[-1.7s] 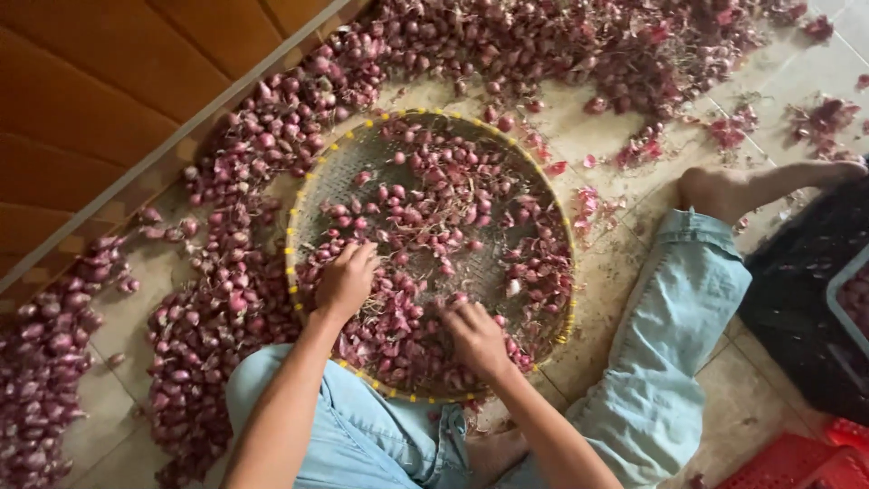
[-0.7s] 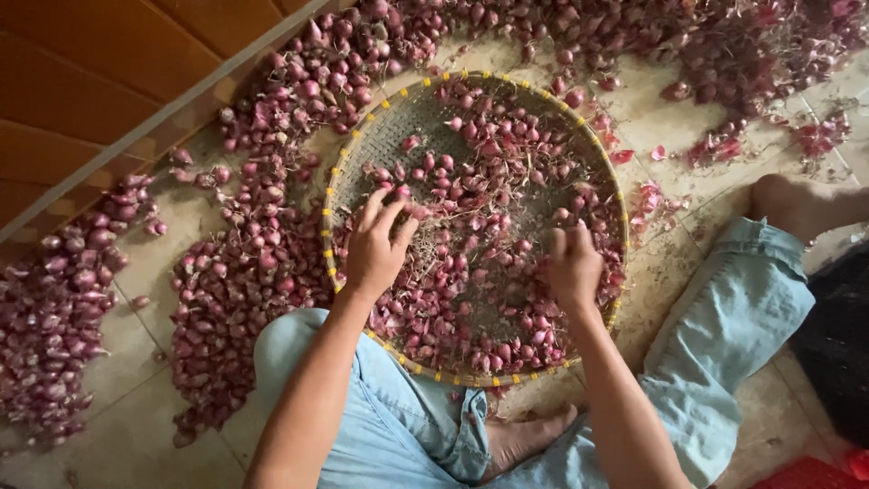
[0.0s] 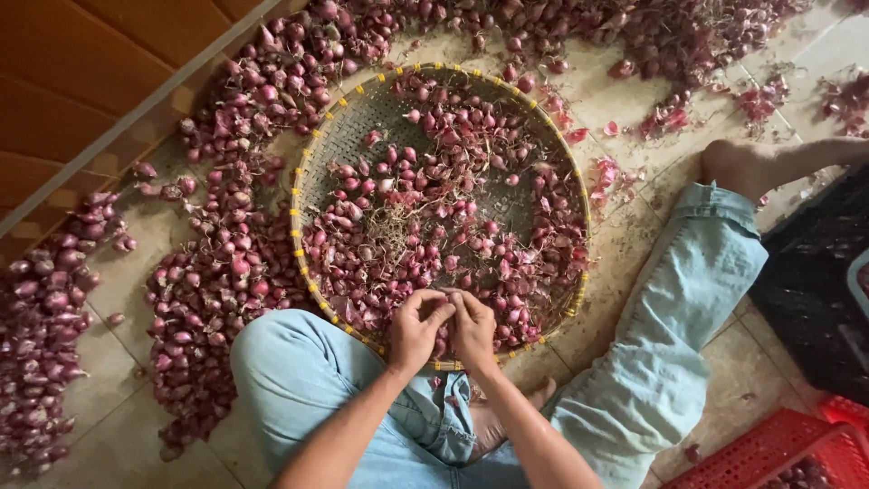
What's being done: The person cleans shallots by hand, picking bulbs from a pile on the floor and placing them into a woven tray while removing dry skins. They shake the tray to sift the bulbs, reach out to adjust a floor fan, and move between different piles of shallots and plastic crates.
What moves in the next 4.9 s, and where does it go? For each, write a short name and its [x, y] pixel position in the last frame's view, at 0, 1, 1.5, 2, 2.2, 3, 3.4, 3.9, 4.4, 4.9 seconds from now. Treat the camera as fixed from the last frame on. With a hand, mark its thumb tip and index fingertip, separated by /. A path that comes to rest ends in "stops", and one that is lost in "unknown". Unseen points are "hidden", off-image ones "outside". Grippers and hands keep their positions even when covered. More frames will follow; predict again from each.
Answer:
round woven tray with yellow rim: [440, 216] [440, 216] [440, 216] [440, 216] [440, 216] [442, 224] [473, 253] [502, 237] [494, 250] [491, 243]
small purple shallot: [447, 299] [445, 298] [474, 308] [514, 345] [670, 425] hidden hidden hidden hidden hidden
left hand: [454, 305]/[447, 296] [439, 305]/[428, 263] [439, 296]/[448, 278] [456, 334]/[467, 313] [397, 311]/[404, 291] [307, 236]/[299, 244] [323, 236]/[325, 241] [313, 244]/[329, 255] [323, 232]/[328, 232] [329, 222]/[329, 225]
right hand: [452, 293]/[437, 290] [447, 311]/[457, 284] [479, 302]/[463, 325] [512, 353]/[506, 348] [665, 422]/[654, 412] [573, 258]/[582, 254] [646, 277]/[633, 282] [682, 309]/[666, 290] [658, 290]/[656, 275] [647, 270]/[646, 256]

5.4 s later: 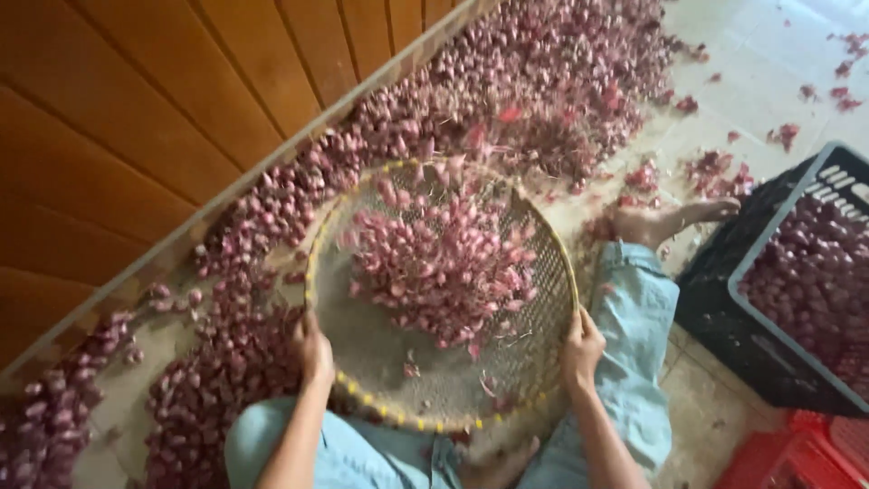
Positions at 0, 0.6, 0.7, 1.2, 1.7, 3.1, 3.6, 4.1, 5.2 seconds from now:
round woven tray with yellow rim: [441, 295] [439, 288] [436, 302] [447, 288] [454, 296] [492, 303] [499, 316] [471, 330] [554, 325]
left hand: [312, 309]/[310, 312] [306, 310]/[307, 315] [304, 307]/[304, 313] [315, 310]/[315, 313] [324, 302]/[328, 308] [365, 286]/[365, 289] [367, 289]/[370, 289] [348, 297]/[348, 297] [408, 299]/[412, 314]
right hand: [575, 313]/[574, 304] [574, 315]/[574, 308] [574, 311]/[574, 304] [582, 316]/[584, 308] [591, 324]/[593, 314] [612, 378]/[618, 370] [632, 406]/[640, 398] [599, 407]/[606, 399] [663, 466]/[674, 455]

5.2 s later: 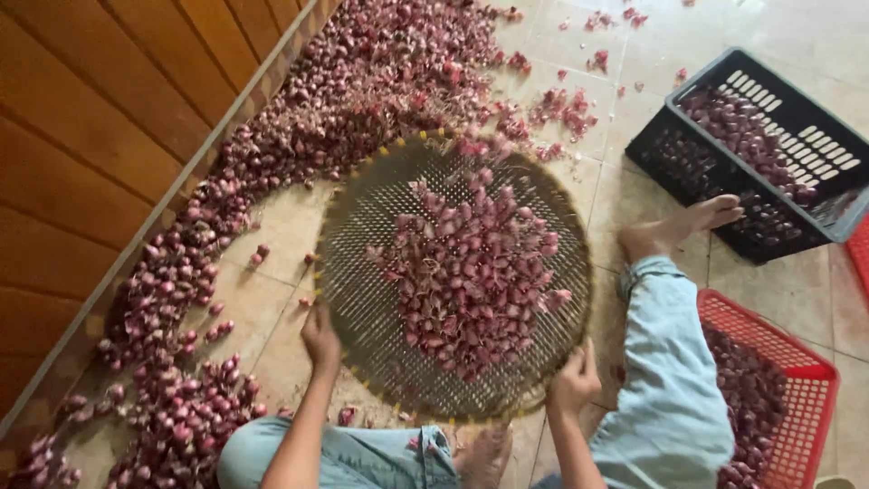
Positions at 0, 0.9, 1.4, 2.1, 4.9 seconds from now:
left hand: [321, 307]/[332, 319] [339, 289]/[342, 291] [339, 295]/[335, 295] [373, 302]/[365, 286] outside
right hand: [580, 355]/[587, 344] [569, 344]/[576, 338] [568, 342]/[574, 332] [435, 291]/[428, 254] unknown

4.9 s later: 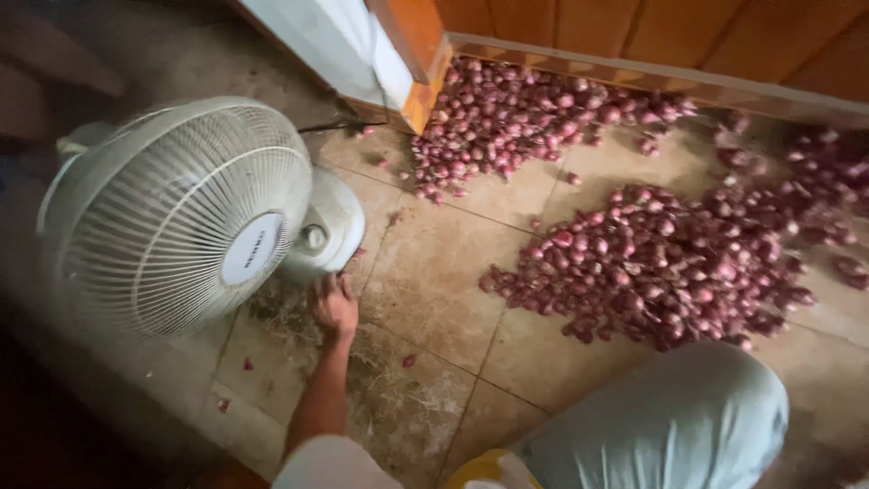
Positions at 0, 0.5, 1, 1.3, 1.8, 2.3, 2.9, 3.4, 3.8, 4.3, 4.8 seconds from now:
left hand: [346, 275]/[330, 270] [367, 244]/[353, 250] [388, 236]/[383, 246] [477, 267]/[476, 255] outside [796, 440]/[796, 409] outside/[847, 373] outside [861, 380]/[830, 375] outside outside

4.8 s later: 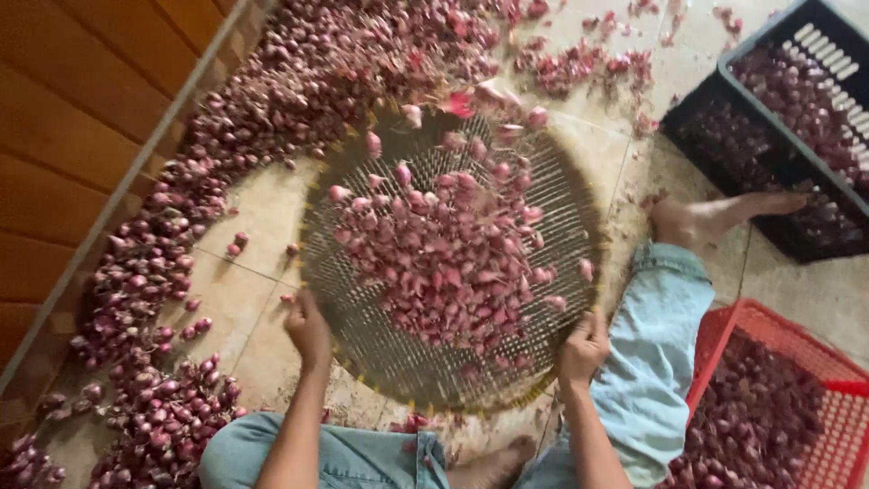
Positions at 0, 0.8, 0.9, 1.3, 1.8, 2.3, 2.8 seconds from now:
round woven tray with yellow rim: [451, 255] [452, 290] [451, 294] [452, 289] [463, 234] [452, 287] [439, 293]
left hand: [304, 298]/[310, 297] [323, 303]/[333, 315] [325, 302]/[334, 312] [319, 299]/[327, 320] [300, 289]/[305, 284] [316, 302]/[324, 318] [318, 318]/[309, 321]
right hand: [591, 313]/[594, 300] [577, 319]/[578, 311] [577, 319]/[580, 309] [585, 326]/[586, 314] [603, 330]/[613, 313] [583, 327]/[586, 318] [564, 323]/[569, 310]

